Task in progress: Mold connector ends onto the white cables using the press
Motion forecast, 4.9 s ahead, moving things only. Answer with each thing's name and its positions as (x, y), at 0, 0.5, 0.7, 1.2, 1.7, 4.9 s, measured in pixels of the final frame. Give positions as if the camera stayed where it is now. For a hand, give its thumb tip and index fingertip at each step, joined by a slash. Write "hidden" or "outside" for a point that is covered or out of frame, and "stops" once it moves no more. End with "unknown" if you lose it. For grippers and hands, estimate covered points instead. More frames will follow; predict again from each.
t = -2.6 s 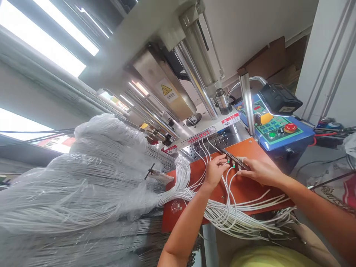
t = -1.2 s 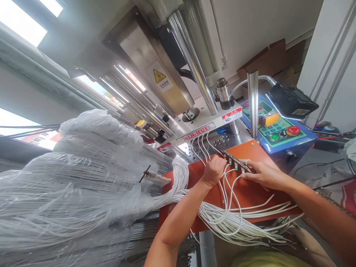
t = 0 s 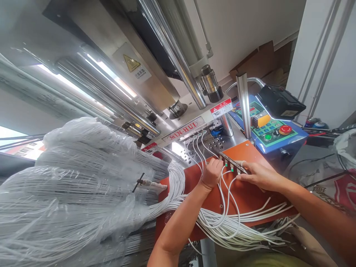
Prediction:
metal connector fixture bar: (234, 163) (233, 164) (234, 163) (234, 163) (234, 164) (242, 167)
small bunch of white cables: (200, 151) (200, 151) (200, 151) (200, 151) (200, 151) (199, 161)
left hand: (222, 165)/(225, 167) (224, 165)/(226, 167) (223, 165)/(226, 167) (223, 165)/(225, 166) (223, 164)/(223, 165) (194, 140)/(199, 145)

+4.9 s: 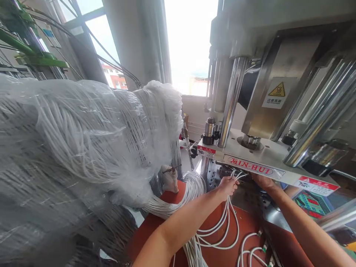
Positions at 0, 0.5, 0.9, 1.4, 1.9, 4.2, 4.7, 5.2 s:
metal connector fixture bar: (269, 248) (269, 248) (269, 248) outside (261, 252) hidden hidden hidden
metal connector fixture bar: hidden (257, 200) (317, 250) (296, 234) (287, 239) stops
small bunch of white cables: (229, 200) (202, 190) hidden hidden hidden hidden hidden hidden
small bunch of white cables: (249, 251) (249, 251) (249, 251) (249, 251) outside (232, 205) stops
left hand: (239, 175)/(240, 185) (202, 164)/(201, 163) (228, 183)/(224, 180) (261, 244)/(270, 233) (253, 248)/(257, 237) (224, 172)/(229, 172) (227, 178)/(234, 176) (233, 179)/(240, 175)

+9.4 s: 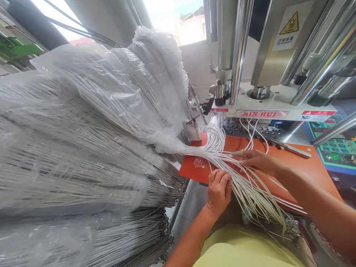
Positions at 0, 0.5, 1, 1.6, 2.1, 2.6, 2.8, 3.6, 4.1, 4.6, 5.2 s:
metal connector fixture bar: (288, 148) (288, 148) (288, 148) (288, 148) (288, 148) (288, 148) (288, 148) (282, 147) (292, 158) stops
small bunch of white cables: (253, 182) (260, 185) (292, 199) (276, 198) (281, 194) (270, 184) (269, 181) (260, 170) (267, 185) stops
left hand: (230, 183)/(233, 177) (235, 177)/(238, 168) (284, 208)/(287, 181) (295, 198)/(283, 198) (298, 194)/(292, 202) (294, 173)/(285, 177) (293, 168)/(284, 175) (275, 155)/(274, 157) (290, 175)/(292, 176) (289, 175)/(290, 176) (290, 174)/(290, 174)
right hand: (239, 163)/(230, 156) (242, 163)/(232, 160) (317, 214)/(328, 225) (286, 184)/(265, 164) (299, 175)/(286, 176) (295, 181)/(280, 154) (294, 168)/(283, 147) (288, 155)/(283, 151) (298, 172)/(287, 163) stops

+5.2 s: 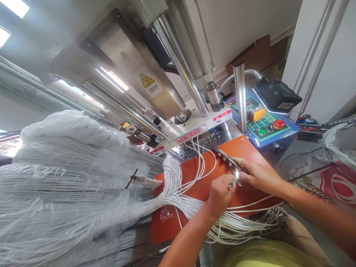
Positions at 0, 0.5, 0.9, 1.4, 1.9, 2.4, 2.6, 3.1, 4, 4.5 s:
small bunch of white cables: (222, 208) (222, 207) (220, 198) (216, 194) (221, 197) (222, 199) (222, 199) (223, 200) (217, 193) (219, 192)
left hand: (234, 182)/(237, 180) (233, 179)/(236, 178) (225, 170)/(231, 168) (217, 162)/(226, 171) (226, 176)/(230, 173) (227, 175)/(231, 171) (227, 175)/(231, 171) (227, 177)/(232, 173) (215, 163)/(217, 163) (222, 170)/(223, 169)
right hand: (240, 173)/(231, 166) (241, 175)/(233, 167) (236, 178)/(233, 169) (237, 181)/(235, 172) (234, 180)/(233, 172) (233, 179)/(234, 172) (234, 180)/(231, 169) (233, 180)/(231, 172) (234, 179)/(233, 172) (234, 179)/(235, 173)

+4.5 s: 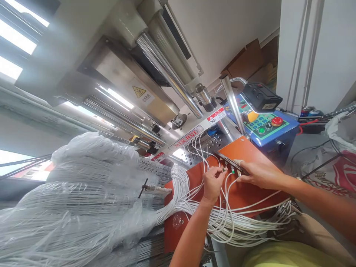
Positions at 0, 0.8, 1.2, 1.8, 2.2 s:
left hand: (226, 171)/(227, 170) (224, 168)/(226, 169) (219, 165)/(219, 160) (221, 165)/(224, 163) (221, 165)/(224, 163)

